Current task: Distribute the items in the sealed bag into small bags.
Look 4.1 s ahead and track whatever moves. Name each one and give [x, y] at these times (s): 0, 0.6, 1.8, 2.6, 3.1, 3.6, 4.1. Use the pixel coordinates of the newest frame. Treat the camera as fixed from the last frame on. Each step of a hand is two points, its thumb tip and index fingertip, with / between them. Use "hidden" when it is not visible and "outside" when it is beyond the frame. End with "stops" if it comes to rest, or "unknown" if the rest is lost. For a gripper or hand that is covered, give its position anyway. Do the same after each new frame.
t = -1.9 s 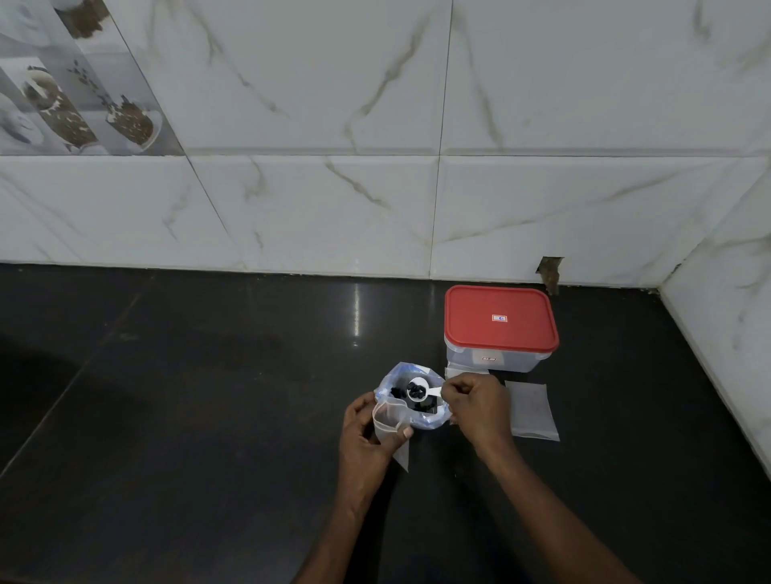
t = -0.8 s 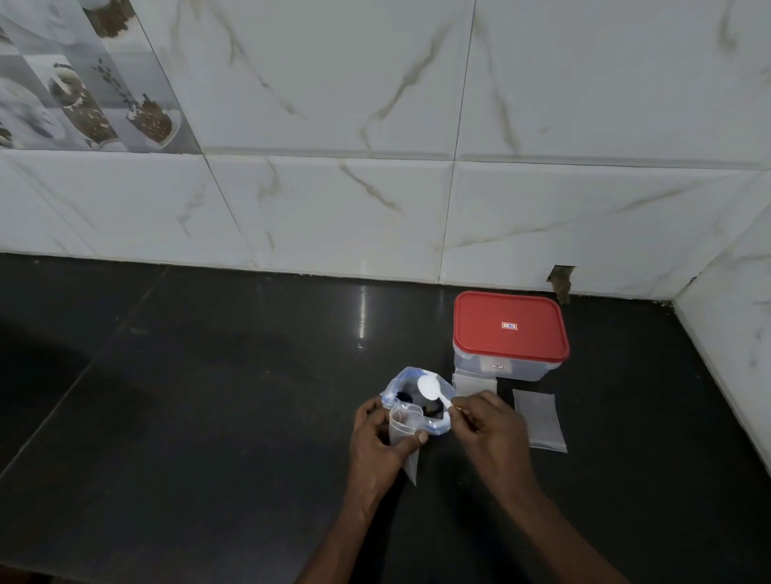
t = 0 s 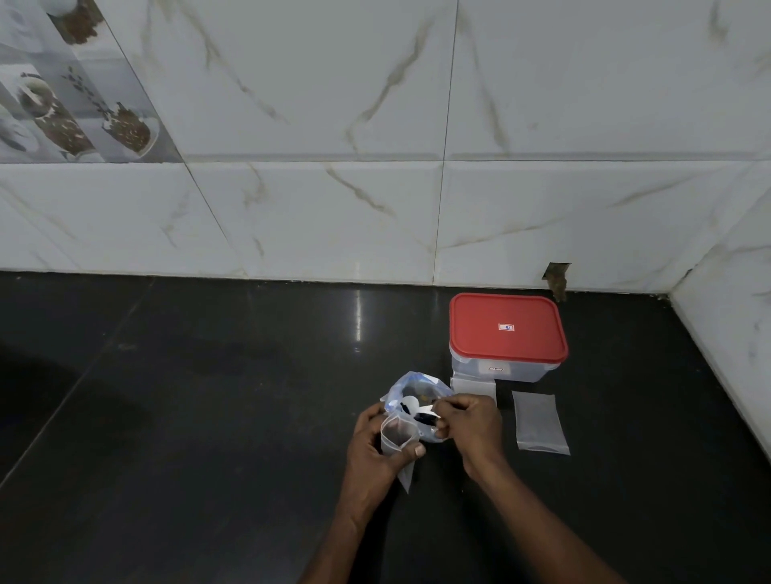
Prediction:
white plastic measuring spoon: [418, 408] [417, 409] [430, 406] [416, 407] [428, 400] [408, 427] [425, 407]
small clear zip bag: [401, 448] [398, 447] [400, 454] [417, 465] [404, 455] [404, 452] [406, 449]
left hand: [426, 447]/[408, 411] [426, 443]/[407, 416] [414, 457]/[405, 432] [428, 466]/[430, 444] [419, 458]/[414, 432] [417, 449]/[404, 428] [417, 454]/[406, 435]
right hand: [441, 407]/[434, 410] [444, 419]/[435, 420] [443, 425]/[436, 419] [435, 401]/[429, 406] [454, 400]/[444, 403] [434, 463]/[426, 448] [455, 442]/[448, 433]

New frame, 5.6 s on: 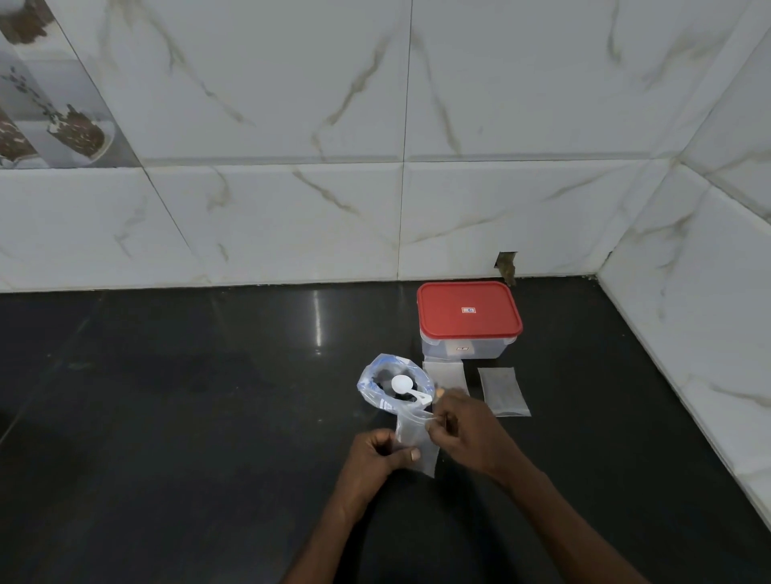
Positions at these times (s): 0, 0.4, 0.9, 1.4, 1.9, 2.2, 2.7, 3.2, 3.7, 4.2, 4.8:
small clear zip bag: [418, 443] [416, 448] [492, 457] [555, 464] [542, 465] [537, 453] [511, 442] [501, 441] [504, 450] [511, 456] [521, 439]
left hand: [421, 451]/[409, 456] [422, 449]/[423, 458] [446, 439]/[440, 443] [457, 425]/[450, 434] [450, 431]/[450, 436] [453, 423]/[450, 430] [441, 414]/[437, 422] [443, 417]/[438, 405] [439, 418]/[437, 403] [448, 423]/[440, 399] [447, 419]/[434, 407]
right hand: [429, 425]/[438, 426] [441, 429]/[448, 406] [462, 419]/[458, 418] [467, 422]/[463, 421] [455, 423]/[452, 419] [453, 415]/[451, 411] [455, 413]/[453, 412] [449, 413]/[445, 417] [458, 416]/[452, 415] [460, 419]/[456, 418] [476, 410]/[475, 417]

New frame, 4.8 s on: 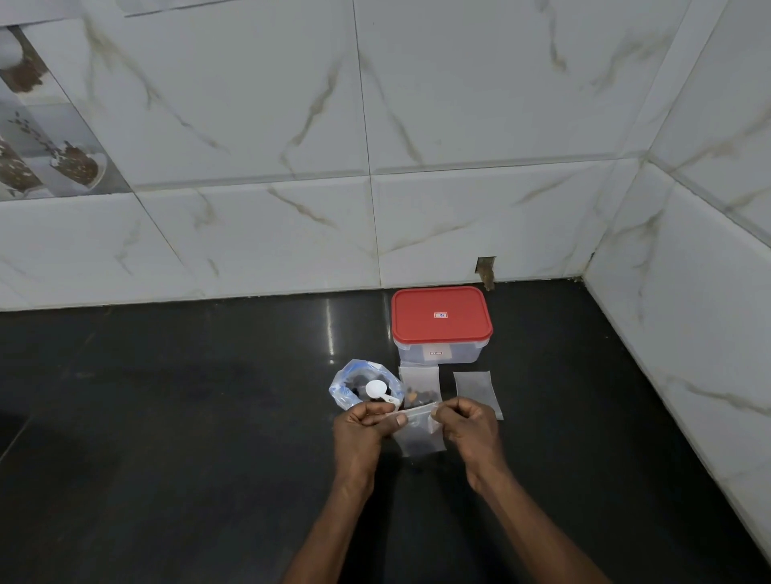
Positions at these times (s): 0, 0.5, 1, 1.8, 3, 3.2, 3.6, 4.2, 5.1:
small clear zip bag: [418, 431] [430, 386] [410, 376] [395, 378] stops
small clear zip bag: [477, 394] [477, 394] [477, 394] [475, 394] [397, 409] [391, 414] [374, 416] [352, 419] [369, 437]
left hand: [407, 422]/[396, 410] [396, 392]/[385, 375] [353, 407]/[347, 392] [359, 417]/[347, 402] [424, 431]/[390, 371] [416, 423]/[385, 374] [394, 424]/[370, 380] [366, 414]/[359, 386] [383, 426]/[382, 399]
right hand: [437, 413]/[434, 419] [451, 405]/[444, 403] [428, 384]/[436, 386] [483, 402]/[488, 400] [402, 402]/[399, 390] [399, 399]/[393, 397] [381, 399]/[376, 406] [368, 399]/[364, 394] [402, 416]/[399, 396]

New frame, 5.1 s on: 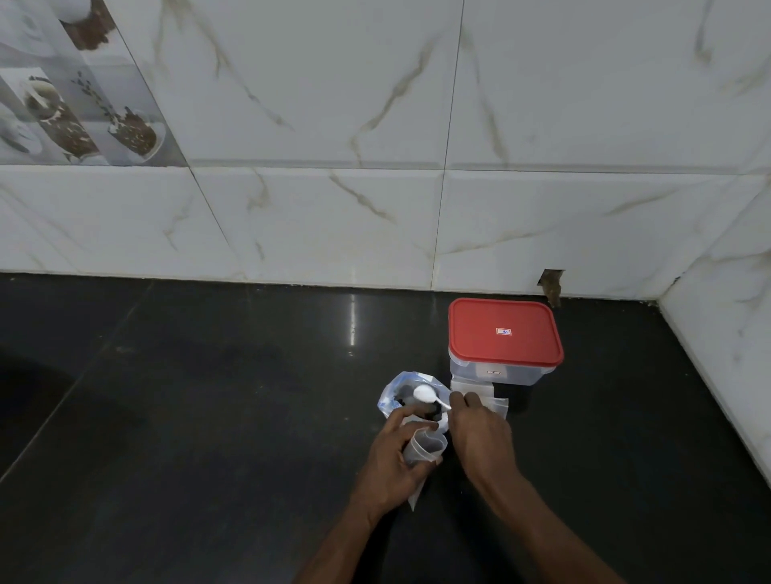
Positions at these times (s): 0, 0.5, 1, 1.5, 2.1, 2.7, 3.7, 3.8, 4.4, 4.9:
white plastic measuring spoon: [434, 399] [434, 407] [433, 412] [438, 396] [435, 423] [433, 401] [431, 409] [433, 405] [433, 419] [434, 416]
left hand: [438, 451]/[439, 421] [439, 448]/[438, 427] [445, 452]/[442, 425] [446, 442]/[427, 414] [448, 437]/[426, 414] [443, 470]/[423, 447] [448, 451]/[429, 428] [446, 448]/[426, 425] [446, 434]/[426, 423] [450, 438]/[423, 419]
right hand: [456, 440]/[455, 418] [465, 463]/[453, 427] [458, 411]/[458, 411] [471, 403]/[470, 410] [475, 460]/[471, 453] [462, 467]/[450, 435] [455, 409]/[450, 412] [457, 404]/[452, 407] [466, 461]/[457, 443] [462, 442]/[455, 434]

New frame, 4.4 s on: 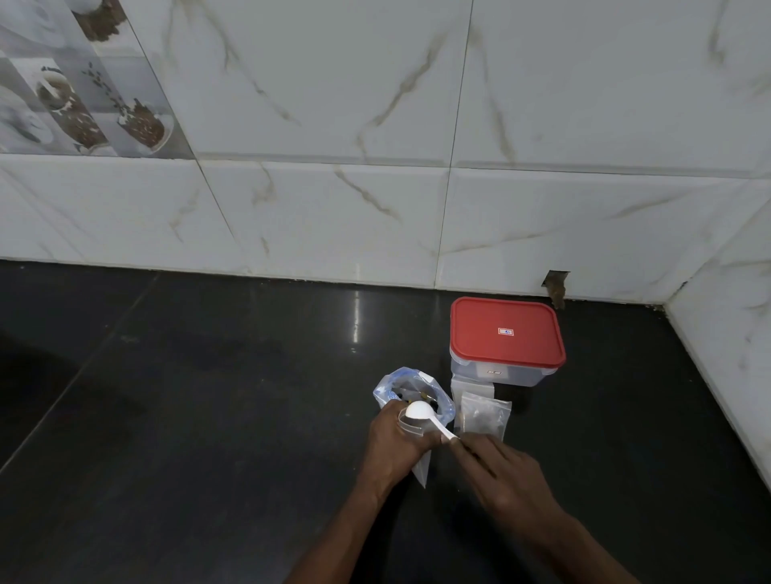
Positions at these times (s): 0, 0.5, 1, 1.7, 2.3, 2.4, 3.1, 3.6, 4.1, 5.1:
white plastic measuring spoon: [431, 417] [432, 414] [429, 402] [415, 414] [425, 404] [428, 402] [434, 397] [418, 425] [436, 399] [435, 396]
small clear zip bag: [418, 444] [417, 444] [411, 462] [409, 464] [413, 460] [412, 460] [404, 456] [406, 454] [403, 455] [421, 459]
left hand: [443, 433]/[424, 421] [447, 437]/[421, 417] [444, 455]/[420, 428] [438, 450]/[420, 414] [444, 447]/[431, 411] [443, 447]/[429, 412] [436, 454]/[415, 442] [440, 450]/[422, 435] [436, 455]/[418, 433] [450, 452]/[442, 432]
right hand: [462, 460]/[454, 441] [460, 441]/[453, 432] [445, 424]/[446, 422] [430, 413]/[427, 419] [446, 403]/[441, 408] [450, 404]/[445, 407] [458, 401]/[451, 404] [450, 458]/[437, 439] [464, 420]/[456, 416] [451, 427]/[435, 404]

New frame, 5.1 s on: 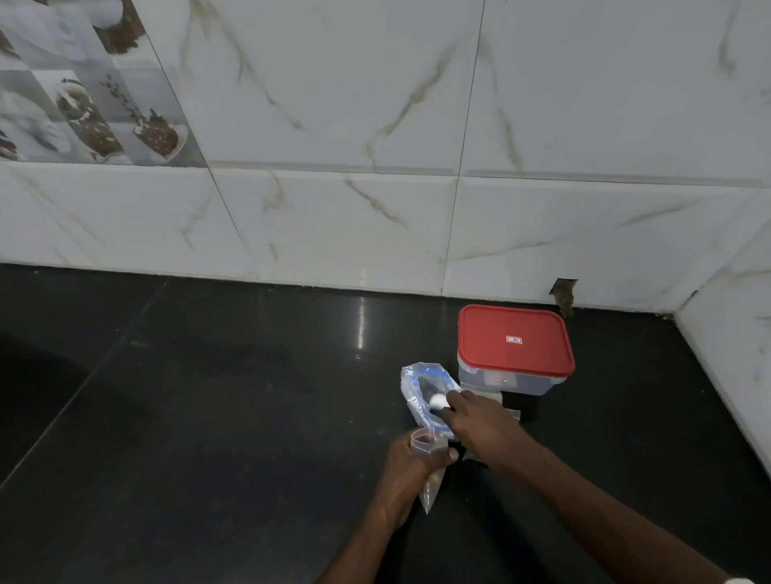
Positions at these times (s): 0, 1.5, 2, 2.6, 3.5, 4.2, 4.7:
white plastic measuring spoon: [443, 403] [426, 400] [415, 406] [426, 408] [449, 430] [453, 407] [431, 427]
blue and clear plastic bag of dark pieces: [430, 397] [417, 406] [417, 406] [417, 406] [437, 418] [436, 411] [436, 411]
small clear zip bag: [429, 467] [400, 468] [403, 466] [413, 463] [418, 463] [421, 461] [422, 453]
left hand: [458, 460]/[450, 440] [430, 461]/[408, 417] [429, 454]/[428, 425] [437, 449]/[434, 424] [432, 436]/[434, 454] [451, 451]/[438, 440] [452, 442]/[438, 445]
right hand: [460, 435]/[443, 412] [447, 444]/[436, 425] [435, 430]/[425, 418] [437, 434]/[434, 430] [470, 416]/[463, 423] [478, 399]/[476, 399] [461, 454]/[447, 442]

